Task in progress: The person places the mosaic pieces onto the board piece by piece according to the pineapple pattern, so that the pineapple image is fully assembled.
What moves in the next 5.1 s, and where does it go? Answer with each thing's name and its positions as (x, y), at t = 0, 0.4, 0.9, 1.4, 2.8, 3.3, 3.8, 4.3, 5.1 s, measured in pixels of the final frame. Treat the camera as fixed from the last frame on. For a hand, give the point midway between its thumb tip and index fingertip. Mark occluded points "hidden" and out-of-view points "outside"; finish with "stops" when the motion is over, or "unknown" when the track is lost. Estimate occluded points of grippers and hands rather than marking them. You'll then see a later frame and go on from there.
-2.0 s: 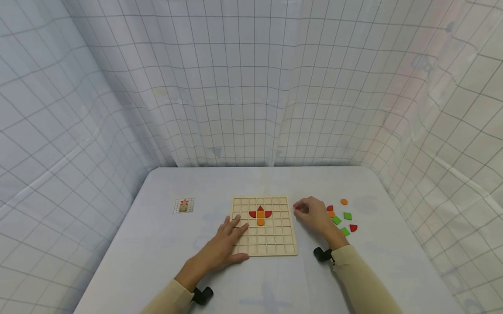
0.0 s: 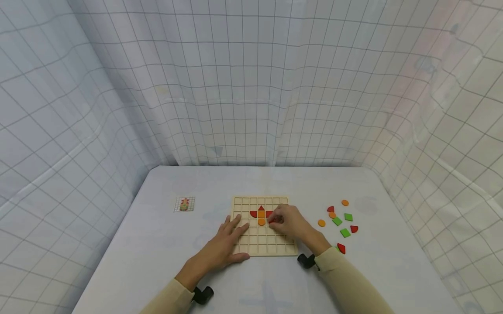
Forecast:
red quarter-circle tile: (331, 209) (331, 209) (331, 209) (331, 209) (331, 209) (331, 209) (331, 209) (330, 209) (314, 205)
right hand: (261, 224) (262, 224) (260, 224) (263, 222) (304, 208) (316, 209) (319, 210) (317, 210) (302, 206)

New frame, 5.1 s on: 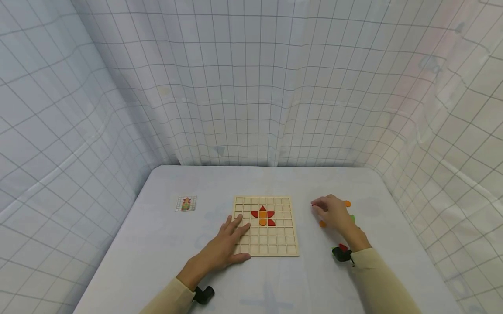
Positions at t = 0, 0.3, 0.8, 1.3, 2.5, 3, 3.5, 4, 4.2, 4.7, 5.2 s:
red quarter-circle tile: (315, 206) (298, 206) (277, 210) (261, 215) (254, 223) stops
right hand: (304, 206) (288, 208) (266, 212) (252, 215) (247, 221) (249, 220) (262, 217) (283, 218) (291, 218) (303, 221) (312, 224)

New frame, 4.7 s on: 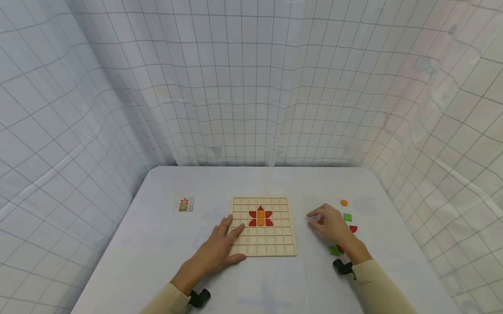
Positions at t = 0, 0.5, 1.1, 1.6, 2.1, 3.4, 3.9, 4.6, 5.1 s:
green square tile: hidden hidden (343, 224) (339, 223) (333, 220) (289, 225) (278, 230) (267, 232) (264, 231)
right hand: (301, 220) (310, 223) (328, 226) (329, 224) (321, 220) (279, 227) (269, 230) (259, 233) (255, 233)

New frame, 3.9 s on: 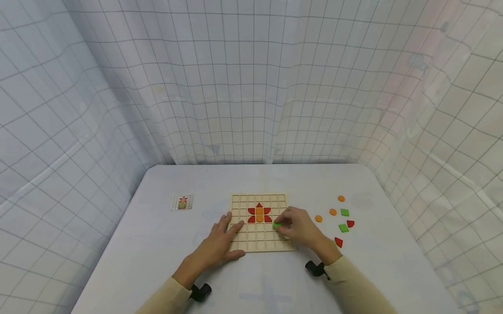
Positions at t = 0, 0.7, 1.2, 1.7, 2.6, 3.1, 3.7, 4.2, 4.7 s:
green square tile: (277, 226) (266, 228) (263, 228) stops
right hand: (268, 227) (258, 229) (254, 229) (252, 229) (256, 229) (278, 222) (306, 217) stops

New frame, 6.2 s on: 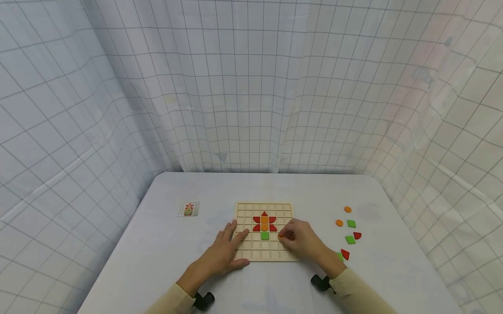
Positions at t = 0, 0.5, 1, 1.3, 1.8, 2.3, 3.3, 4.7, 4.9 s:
orange round tile: (347, 209) (347, 209) (347, 209) (347, 209) (347, 209) (347, 210) (347, 210) (334, 208) (327, 211)
right hand: (271, 239) (265, 239) (264, 238) (264, 237) (281, 227) (311, 213) (337, 211) (323, 209) (317, 212)

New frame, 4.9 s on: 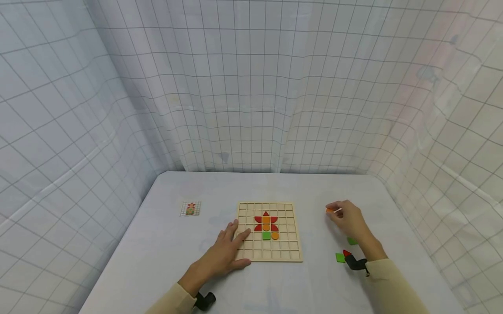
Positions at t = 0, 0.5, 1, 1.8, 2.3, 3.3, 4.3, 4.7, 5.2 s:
orange round tile: (329, 211) (306, 216) (285, 225) (266, 232) (261, 235) stops
right hand: (319, 212) (296, 219) (275, 226) (257, 235) (252, 238) (249, 237) (268, 230) (288, 225) (313, 220)

